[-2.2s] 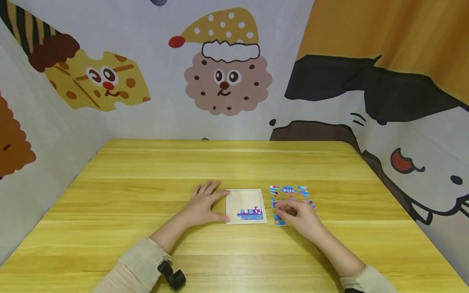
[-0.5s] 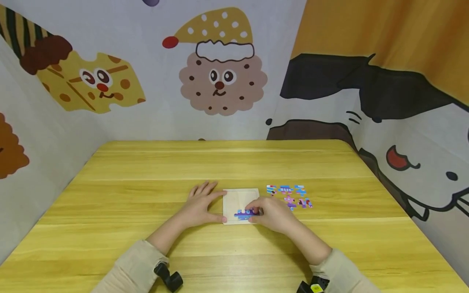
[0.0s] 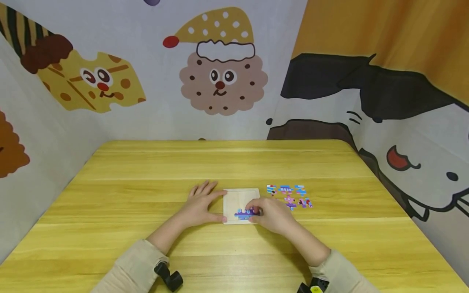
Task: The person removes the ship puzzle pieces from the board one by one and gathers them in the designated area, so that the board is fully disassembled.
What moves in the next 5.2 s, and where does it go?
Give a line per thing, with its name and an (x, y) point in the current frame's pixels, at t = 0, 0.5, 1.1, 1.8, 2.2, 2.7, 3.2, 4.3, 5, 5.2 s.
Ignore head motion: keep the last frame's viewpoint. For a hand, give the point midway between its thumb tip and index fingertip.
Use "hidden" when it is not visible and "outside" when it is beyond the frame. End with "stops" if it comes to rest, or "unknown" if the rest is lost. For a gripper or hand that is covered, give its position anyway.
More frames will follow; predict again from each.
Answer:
puzzle piece with ship hull and windows: (243, 215) (244, 214) (244, 214) (250, 209) (263, 209) (280, 209) (293, 213) (293, 218) stops
right hand: (249, 217) (249, 217) (250, 216) (257, 207) (270, 208) (288, 208) (300, 212) stops

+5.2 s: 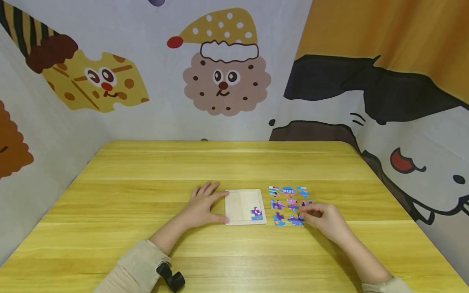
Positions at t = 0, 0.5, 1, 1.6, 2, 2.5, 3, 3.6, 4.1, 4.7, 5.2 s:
corner puzzle piece with life ring: (256, 213) (256, 213) (256, 213) (256, 213) (256, 213) (257, 213) (257, 214) (257, 213) (257, 213) (258, 213) (266, 209)
right hand: (301, 215) (292, 213) (279, 214) (267, 213) (261, 213) (259, 215) (258, 215) (259, 215) (259, 216) (261, 211) (269, 207)

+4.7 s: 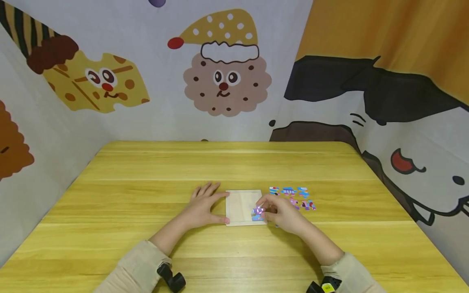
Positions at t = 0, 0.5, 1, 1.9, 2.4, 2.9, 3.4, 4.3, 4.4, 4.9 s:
corner puzzle piece with life ring: (258, 213) (266, 210) (283, 208) (307, 212) (315, 216) stops
right hand: (261, 212) (269, 207) (286, 206) (310, 210) (319, 213) (317, 215) (315, 218) (318, 215) stops

